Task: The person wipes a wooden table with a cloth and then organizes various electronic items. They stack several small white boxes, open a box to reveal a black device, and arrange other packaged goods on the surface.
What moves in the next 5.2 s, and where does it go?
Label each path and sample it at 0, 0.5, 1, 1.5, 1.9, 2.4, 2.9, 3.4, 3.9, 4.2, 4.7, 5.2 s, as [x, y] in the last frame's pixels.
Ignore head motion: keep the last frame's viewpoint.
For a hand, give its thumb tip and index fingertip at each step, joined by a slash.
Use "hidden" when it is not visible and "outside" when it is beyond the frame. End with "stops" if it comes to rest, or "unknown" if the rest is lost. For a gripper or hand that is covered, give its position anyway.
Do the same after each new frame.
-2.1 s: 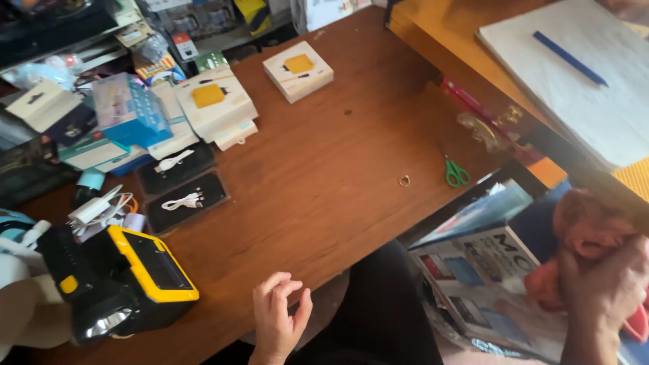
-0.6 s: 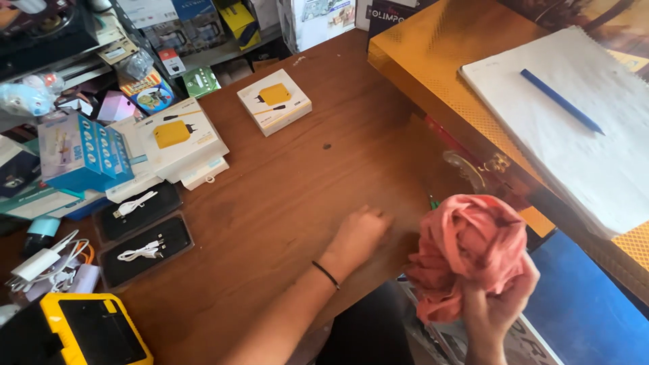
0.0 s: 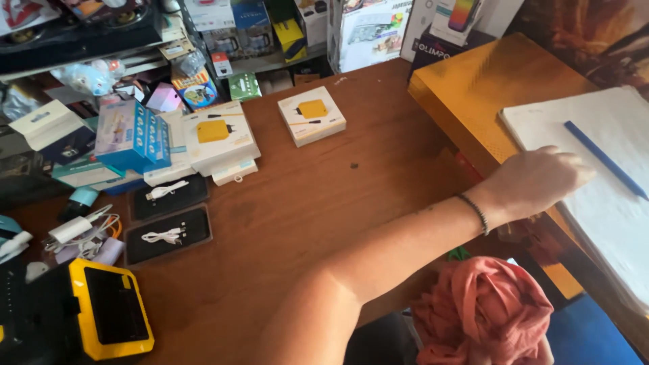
salmon-red cloth: [483, 310] [417, 255] [424, 262] [426, 259] [395, 212] [391, 114] [335, 114] [358, 210] [380, 337] [412, 319] [342, 159] [308, 169]
white box with yellow charger picture: [311, 114] [317, 115] [322, 121] [316, 158] [278, 217] [271, 224] [268, 221] [268, 222] [267, 223] [266, 222] [261, 240] [261, 240]
left hand: [559, 183]/[562, 193] [341, 136]/[294, 106] [362, 118]/[322, 103] [355, 171]/[320, 140] [317, 236]/[284, 195] [307, 241]/[291, 207] [302, 240]/[286, 206] [299, 241]/[287, 210] [299, 243]/[283, 216] [305, 252]/[276, 208] [299, 271]/[273, 225] [298, 272]/[273, 225]
right hand: [454, 311]/[505, 298] [414, 265]/[441, 239] [420, 272]/[424, 247] [418, 265]/[431, 236] [377, 188]/[404, 170] [377, 103]/[405, 73] [322, 119]/[316, 93] [342, 221]/[340, 185] [379, 349]/[369, 325] [416, 331]/[431, 282] [338, 137]/[335, 111] [307, 164]/[291, 165]

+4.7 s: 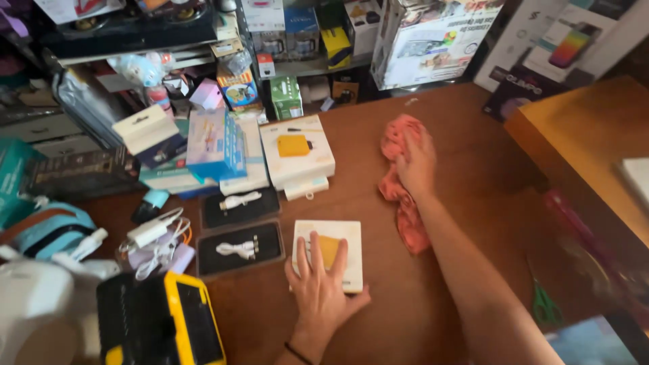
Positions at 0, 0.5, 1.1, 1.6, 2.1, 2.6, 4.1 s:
salmon-red cloth: [405, 177] [374, 185] [425, 327] [458, 302] [476, 281] stops
white box with yellow charger picture: [327, 254] [327, 255] [333, 261] [336, 258] [359, 246] [371, 226] [358, 239]
left hand: [364, 291]/[344, 242] [364, 292]/[345, 242] [370, 305]/[349, 252] [375, 300]/[339, 248] [369, 286]/[339, 232] [356, 243]/[327, 210] [331, 227]/[328, 222]
right hand: [403, 155]/[404, 129] [373, 180]/[358, 180] [435, 336]/[416, 329] [482, 292]/[469, 273] [375, 302]/[395, 243] [386, 252]/[410, 214] [312, 153]/[333, 159]

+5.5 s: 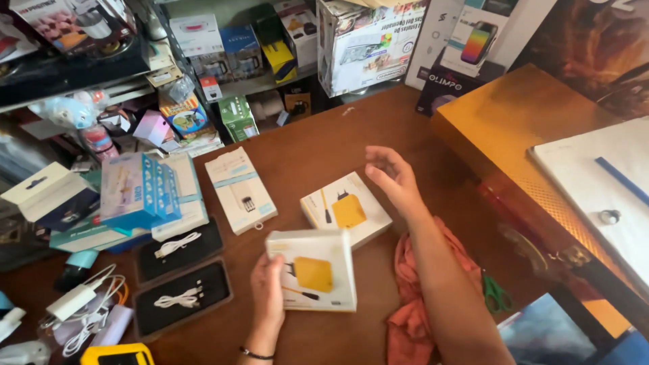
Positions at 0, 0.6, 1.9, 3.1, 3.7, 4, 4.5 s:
white box with yellow charger picture: [311, 270] [392, 139] [380, 106] [331, 92] stops
white box with yellow charger picture: [346, 209] [346, 209] [346, 209] [346, 209] [349, 207] [354, 195] [352, 185]
left hand: [279, 258]/[285, 247] [298, 205]/[282, 181] [311, 208]/[301, 185] [313, 211]/[309, 190] [306, 204]/[314, 192] [313, 202]/[317, 202] [324, 207]/[318, 200]
right hand: [368, 169]/[367, 152] [378, 166]/[392, 141] [415, 112]/[437, 104] [369, 159]/[381, 125] [350, 263]/[358, 191] [370, 244]/[392, 176] [375, 208]/[392, 176]

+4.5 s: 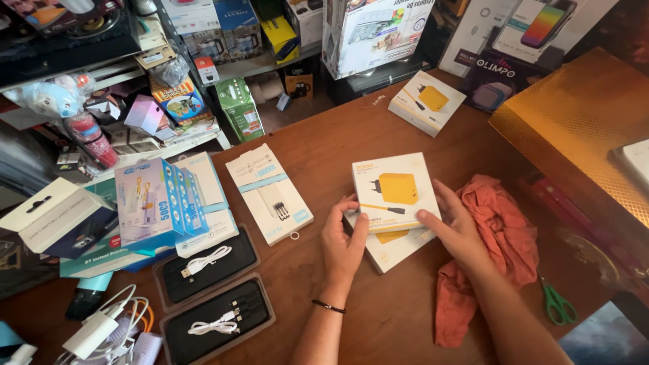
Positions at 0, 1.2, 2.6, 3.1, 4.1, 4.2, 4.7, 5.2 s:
white box with yellow charger picture: [396, 191] [434, 96] [432, 89] stops
white box with yellow charger picture: [398, 241] [398, 241] [398, 241] [398, 241] [406, 213] [401, 212] [395, 206] [385, 197]
left hand: [365, 215]/[358, 207] [354, 209]/[353, 197] [355, 211]/[354, 200] [349, 213]/[352, 199] [357, 212]/[348, 189] [370, 216]/[353, 191] [381, 223]/[360, 204] [372, 223]/[375, 214]
right hand: [417, 214]/[432, 178] [438, 116]/[465, 99] [426, 119]/[433, 100] [405, 141]/[419, 118] [467, 218]/[419, 199] [463, 206]/[409, 202] [463, 201]/[434, 181] [414, 219]/[419, 186]

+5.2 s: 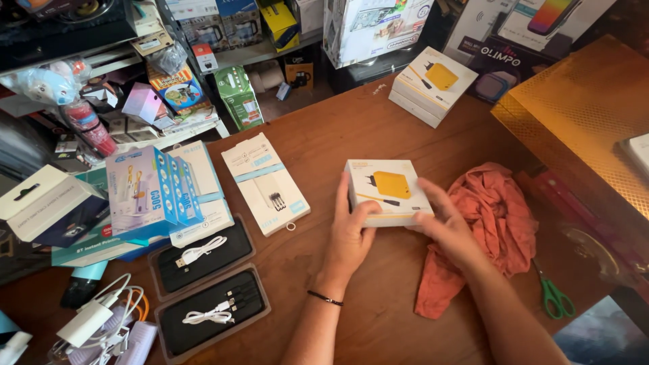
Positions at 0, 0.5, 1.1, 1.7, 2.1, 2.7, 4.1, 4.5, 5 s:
white box with yellow charger picture: [388, 191] [388, 190] [437, 73] [441, 68] [444, 67] [423, 76] stops
flat white power bank box with blue stripe: [265, 184] [265, 184] [265, 184] [265, 184] [265, 184] [265, 184] [361, 192] [303, 279] [289, 364]
left hand: [375, 217]/[378, 208] [365, 209]/[357, 189] [367, 205]/[351, 184] [366, 206]/[349, 186] [366, 207]/[350, 187] [369, 205]/[359, 190] [299, 189]/[309, 170] [343, 322]/[256, 256] outside/[272, 343]
right hand: [418, 213]/[423, 179] [413, 217]/[402, 201] [443, 102]/[440, 81] [435, 96]/[438, 80] [437, 97]/[441, 79] [333, 163]/[329, 125] [352, 260]/[349, 209] [331, 347]/[298, 255] outside

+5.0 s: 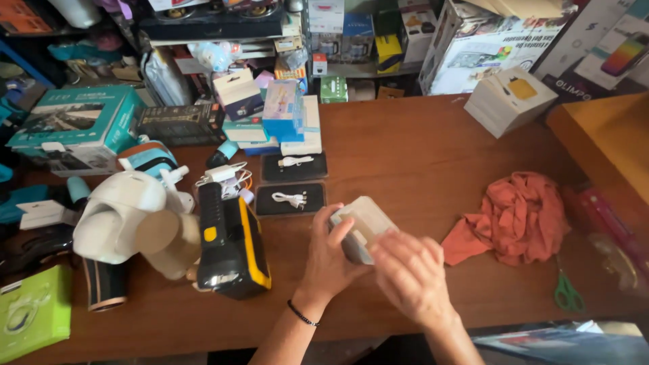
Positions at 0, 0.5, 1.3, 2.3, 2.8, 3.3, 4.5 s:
flat white power bank box with blue stripe: [363, 229] [352, 249] [355, 246] [352, 259] [324, 302] [275, 334] [285, 249]
black and yellow flashlight: [231, 241] [231, 241] [231, 241] [231, 241] [231, 241] [260, 257] [393, 121]
left hand: [381, 262]/[351, 222] [367, 266]/[332, 221] [370, 293]/[337, 214] [358, 300]/[338, 224] [314, 344]/[331, 264] [266, 353]/[295, 331] [306, 283]/[262, 216]
right hand: [379, 261]/[374, 253] [355, 290]/[363, 264] [371, 286]/[369, 281] [413, 215]/[401, 206] [258, 209]/[225, 204] [273, 222]/[251, 215] [398, 97]/[412, 80]

